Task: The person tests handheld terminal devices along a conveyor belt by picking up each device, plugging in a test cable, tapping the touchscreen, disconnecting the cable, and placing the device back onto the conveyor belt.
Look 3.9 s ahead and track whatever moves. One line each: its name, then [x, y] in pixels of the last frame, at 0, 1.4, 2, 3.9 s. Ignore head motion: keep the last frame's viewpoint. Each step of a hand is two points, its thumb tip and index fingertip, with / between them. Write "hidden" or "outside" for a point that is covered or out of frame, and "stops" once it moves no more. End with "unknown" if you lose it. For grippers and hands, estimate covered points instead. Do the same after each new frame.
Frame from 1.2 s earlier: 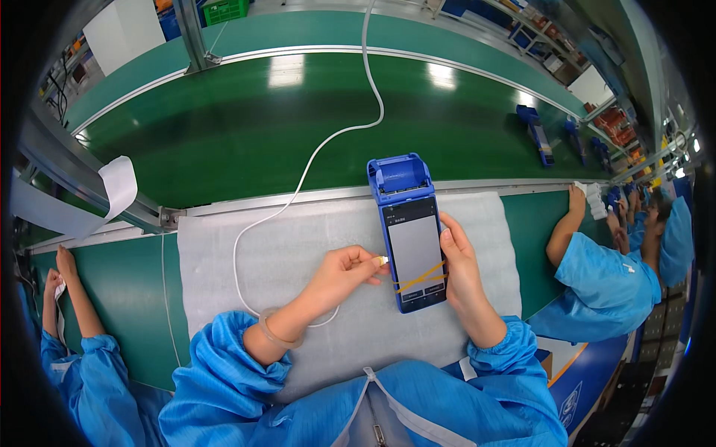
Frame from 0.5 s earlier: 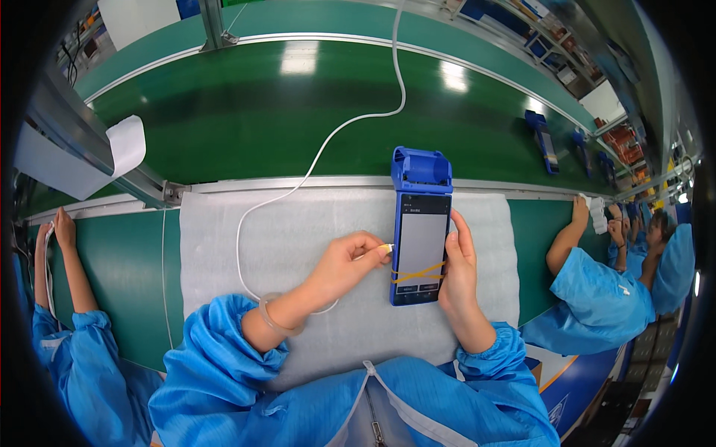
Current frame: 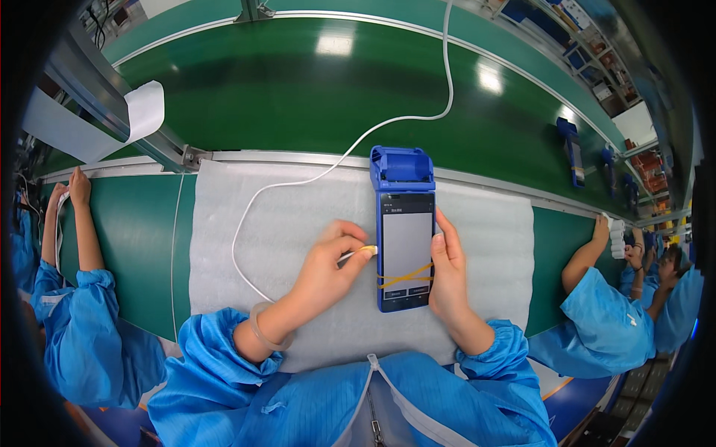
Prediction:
right hand: [442, 233]/[433, 211] [415, 292]/[431, 216] [409, 291]/[432, 216] [395, 299]/[437, 224]

